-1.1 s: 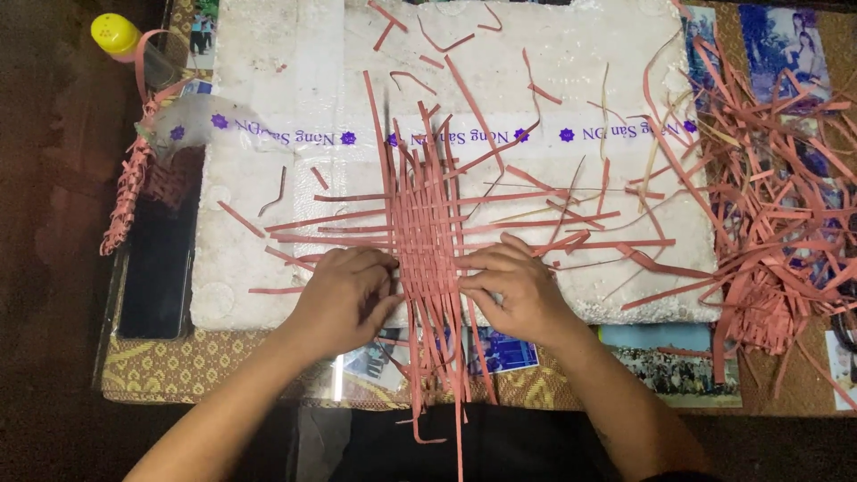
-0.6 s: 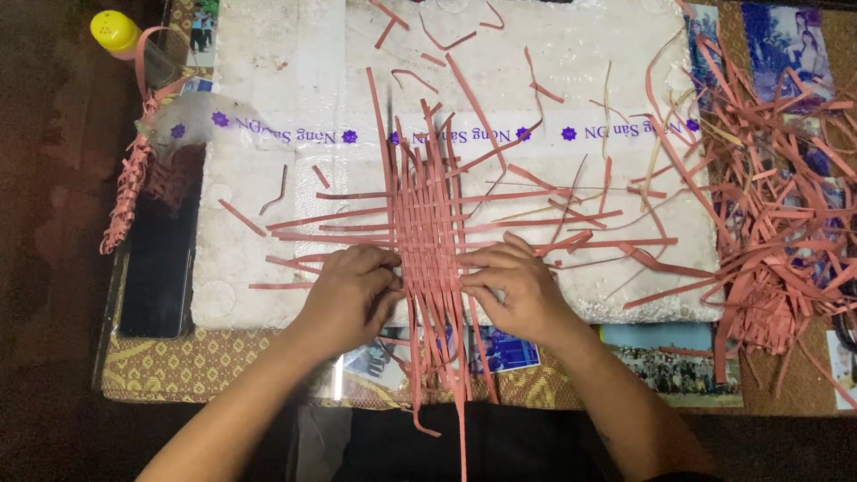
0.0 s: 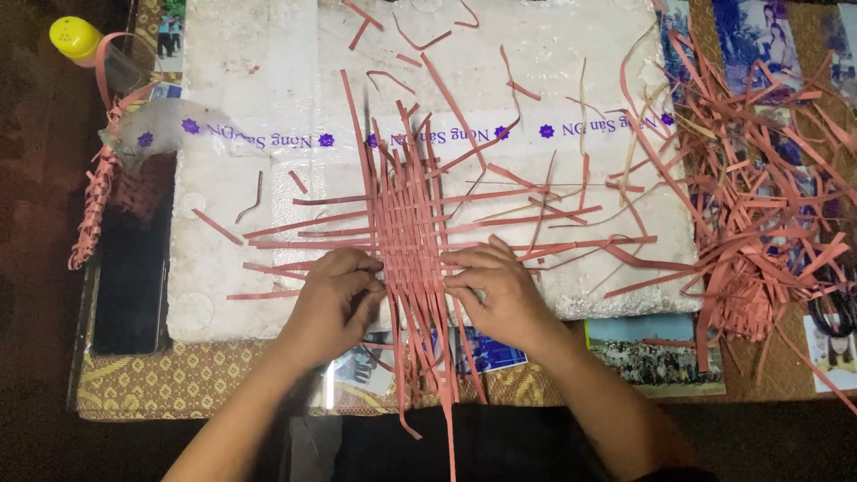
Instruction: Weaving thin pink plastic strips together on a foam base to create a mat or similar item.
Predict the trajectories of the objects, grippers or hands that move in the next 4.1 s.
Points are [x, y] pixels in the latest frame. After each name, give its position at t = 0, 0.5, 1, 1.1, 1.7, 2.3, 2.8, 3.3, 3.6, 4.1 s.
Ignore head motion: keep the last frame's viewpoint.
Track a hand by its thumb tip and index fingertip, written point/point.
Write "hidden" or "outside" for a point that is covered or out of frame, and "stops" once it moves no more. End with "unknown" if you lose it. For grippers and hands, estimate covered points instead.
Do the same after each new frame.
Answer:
left hand: [380, 293]/[379, 296] [380, 293]/[378, 293] [384, 302]/[412, 295] [383, 306]/[410, 299] [425, 285]/[428, 242] [435, 310]/[431, 242] [437, 304]/[441, 250] stops
right hand: [449, 288]/[446, 287] [448, 284]/[446, 287] [448, 283]/[445, 285] [448, 283]/[444, 283] [452, 286]/[457, 263] [453, 287]/[448, 255] [456, 295]/[452, 263] [466, 302]/[460, 293] [464, 307]/[452, 298] [468, 266]/[463, 262]

